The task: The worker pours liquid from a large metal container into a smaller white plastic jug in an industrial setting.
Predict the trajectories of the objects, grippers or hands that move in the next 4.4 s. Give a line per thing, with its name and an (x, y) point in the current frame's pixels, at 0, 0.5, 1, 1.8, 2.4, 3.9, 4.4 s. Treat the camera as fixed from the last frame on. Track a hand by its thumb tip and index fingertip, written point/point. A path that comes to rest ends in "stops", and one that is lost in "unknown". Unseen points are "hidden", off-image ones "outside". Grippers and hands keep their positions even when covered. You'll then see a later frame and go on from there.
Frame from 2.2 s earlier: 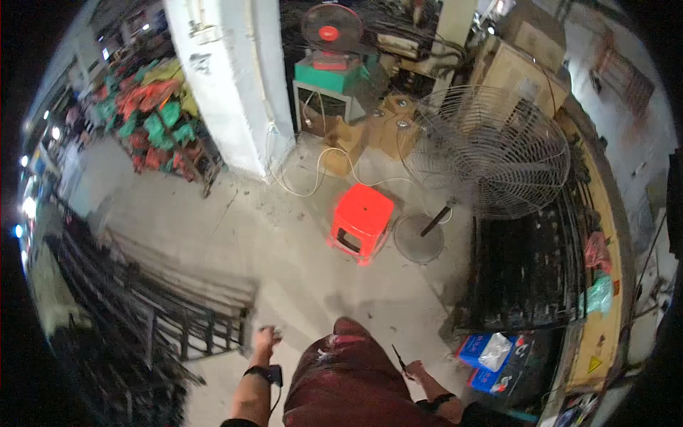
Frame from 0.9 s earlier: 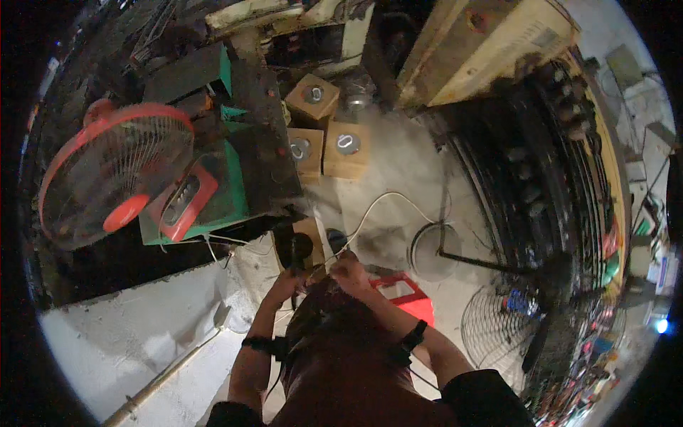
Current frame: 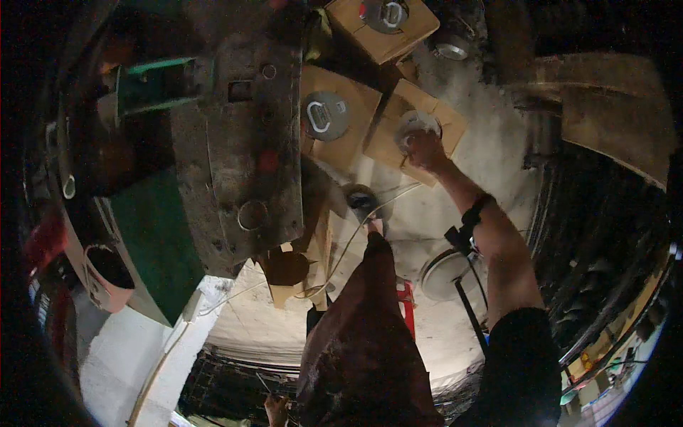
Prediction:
metal scissors: (268, 391) (267, 382) (233, 345) (324, 345) (339, 312) (325, 298) (313, 304)
cardboard box with round hole: (416, 130) (417, 188) (385, 303) (348, 319) (364, 301) (355, 303) (347, 293)
blue metal can with silver top: (417, 130) (418, 196) (383, 328) (346, 326) (365, 311) (365, 311) (358, 312)
left hand: (279, 400)/(272, 393) (280, 389)/(276, 393) (235, 351)/(231, 353) (327, 348)/(334, 341) (334, 316)/(339, 308) (322, 310)/(328, 292) (327, 319)/(329, 292)
right hand: (405, 154)/(403, 140) (402, 206)/(408, 202) (369, 334)/(376, 331) (347, 325)/(348, 323) (352, 330)/(361, 323) (352, 324)/(363, 317) (363, 312)/(361, 310)

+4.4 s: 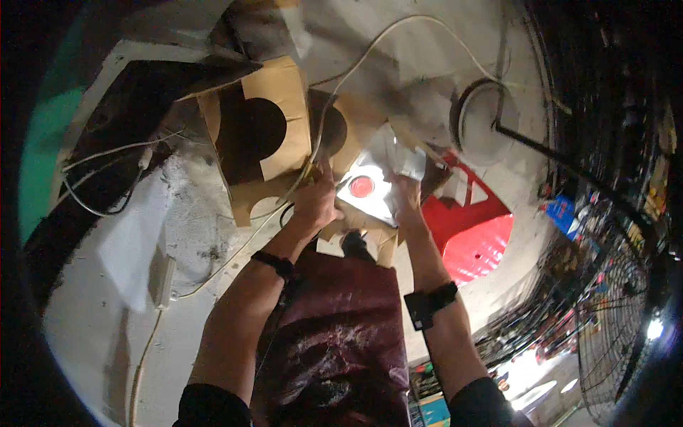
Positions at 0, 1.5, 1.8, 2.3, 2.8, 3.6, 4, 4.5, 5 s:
metal scissors: (309, 192) (343, 260) (347, 256) (344, 211) (341, 152) (348, 349) (501, 322) (573, 288) (581, 287)
cardboard box with round hole: (357, 165) (405, 173) (416, 163) (466, 158) (376, 107) (407, 107) (407, 107) (407, 107) hidden
blue metal can with silver top: (384, 179) (427, 287) (453, 321) (500, 391) (472, 419) (460, 370) (481, 359) (514, 321) (553, 279)
red plastic cap: (362, 187) (390, 333) (410, 374) outside outside (447, 375) (479, 354) (516, 315) (558, 273)
left hand: (343, 213)/(324, 157) (355, 264)/(349, 261) (365, 257)/(359, 255) (403, 204)/(396, 201) (354, 159)/(341, 133) (353, 352)/(350, 344) (505, 277)/(501, 273) (574, 289)/(575, 282) (581, 287)/(578, 285)
right hand: (390, 174)/(387, 178) (431, 352)/(443, 342) (449, 398)/(459, 381) outside outside (459, 374)/(453, 371) (477, 364)/(476, 365) (513, 323)/(513, 324) (553, 280)/(552, 279)

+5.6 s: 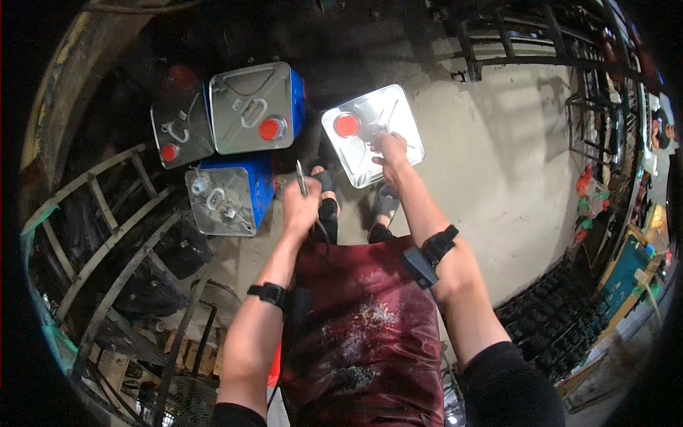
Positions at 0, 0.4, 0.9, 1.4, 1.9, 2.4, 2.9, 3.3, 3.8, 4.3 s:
metal scissors: (303, 185) (339, 152) (337, 141) (335, 138) (332, 135) (342, 147) (355, 155) (352, 174) (354, 174) (347, 181)
red plastic cap: (346, 125) (344, 128) (344, 130) (344, 126) (356, 121) (357, 119) (357, 117) (366, 115) (352, 126) (361, 123)
left hand: (318, 184)/(316, 185) (347, 135)/(338, 128) (348, 127)/(328, 120) (344, 123)/(330, 118) (348, 129)/(334, 121) (348, 127)/(341, 127) (355, 137)/(352, 131) (361, 152)/(339, 154) (358, 157)/(346, 162) (360, 155)/(346, 158)
right hand: (375, 135)/(376, 134) (354, 134)/(353, 121) (345, 128)/(348, 123) (344, 136)/(351, 129) (363, 129)/(355, 117) (367, 122)/(356, 115) (355, 115)/(360, 117) (359, 110)/(356, 111) (345, 122)/(344, 128) (353, 114)/(359, 122)

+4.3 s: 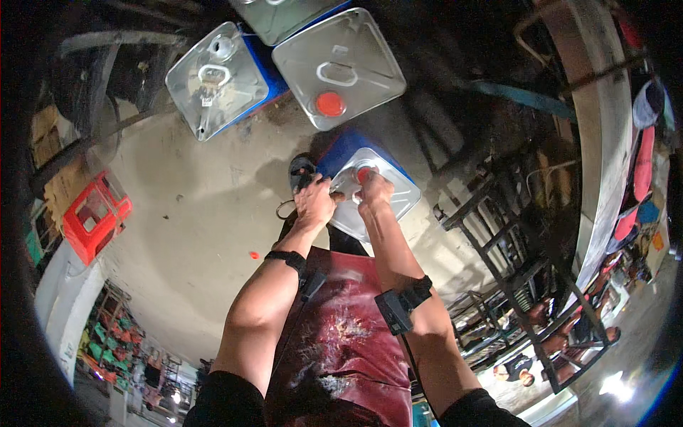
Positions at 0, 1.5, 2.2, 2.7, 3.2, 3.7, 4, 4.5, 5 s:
metal scissors: (309, 199) (337, 208) (257, 150) (293, 149) (342, 209) (344, 222) (340, 231) (359, 218) (358, 229)
red plastic cap: (365, 174) (408, 225) (278, 131) (324, 44) stops
left hand: (341, 197)/(329, 184) (379, 202)/(367, 174) (274, 125)/(279, 133) (311, 131)/(301, 142) (355, 202)/(349, 202) (353, 213)/(348, 218) (350, 227)/(348, 233) (359, 221)/(358, 216) (346, 234)/(345, 236)
right hand: (372, 167)/(365, 174) (408, 209)/(410, 219) (360, 198)/(369, 185) (375, 191)/(380, 183) (379, 191)/(379, 186) (393, 186)/(383, 172) (386, 181)/(387, 177) (406, 163)/(403, 158) (376, 185)/(380, 185)

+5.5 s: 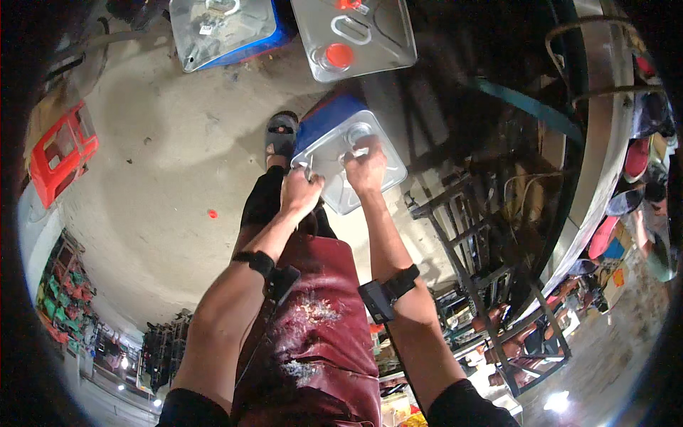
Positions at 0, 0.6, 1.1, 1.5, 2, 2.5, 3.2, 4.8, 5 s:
metal scissors: (307, 177) (316, 165) (323, 165) (324, 164) (320, 163) (315, 178) (306, 207) (367, 298) (365, 292)
left hand: (321, 178)/(313, 180) (328, 157)/(315, 158) (338, 154)/(321, 155) (338, 156)/(320, 154) (332, 153)/(317, 155) (322, 175)/(319, 173) (335, 214)/(335, 212) (247, 211)/(245, 203) (247, 205)/(246, 198)
right hand: (350, 156)/(360, 144) (359, 137)/(356, 137) (369, 142)/(363, 139) (366, 148)/(360, 146) (363, 150)/(355, 146) (440, 188)/(444, 176) (354, 223)/(358, 213) (370, 315)/(368, 314) (370, 309)/(366, 312)

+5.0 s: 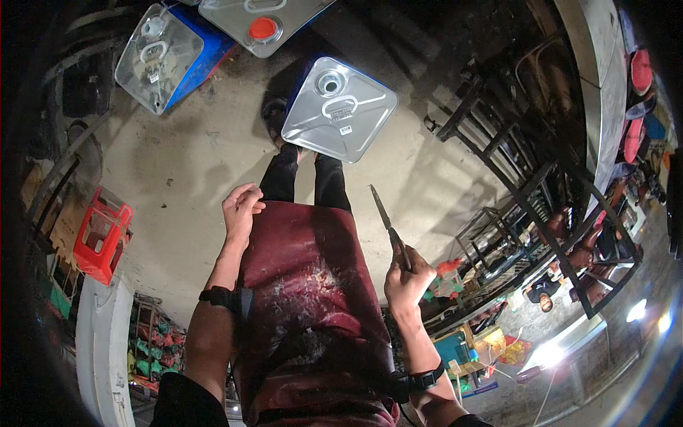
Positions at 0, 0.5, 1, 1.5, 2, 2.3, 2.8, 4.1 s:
metal scissors: (392, 232) (381, 245) (377, 254) (382, 254) (401, 230) (439, 175) (432, 126) (424, 110)
blue metal can with silver top: (338, 110) (342, 109) (328, 103) (343, 117) (353, 114) (354, 110) stops
left hand: (259, 191)/(257, 185) (350, 137)/(354, 113) (348, 122)/(341, 119) (357, 120)/(351, 123) (352, 106)/(345, 115) (355, 106)/(355, 112) (364, 146)/(353, 123) (355, 159)/(347, 134)
right hand: (401, 248)/(399, 252) (386, 263)/(387, 258) (377, 262)/(376, 259) (385, 262)/(380, 266) (404, 241)/(399, 243) (441, 190)/(445, 179) (438, 135)/(438, 135) (429, 128)/(425, 113)

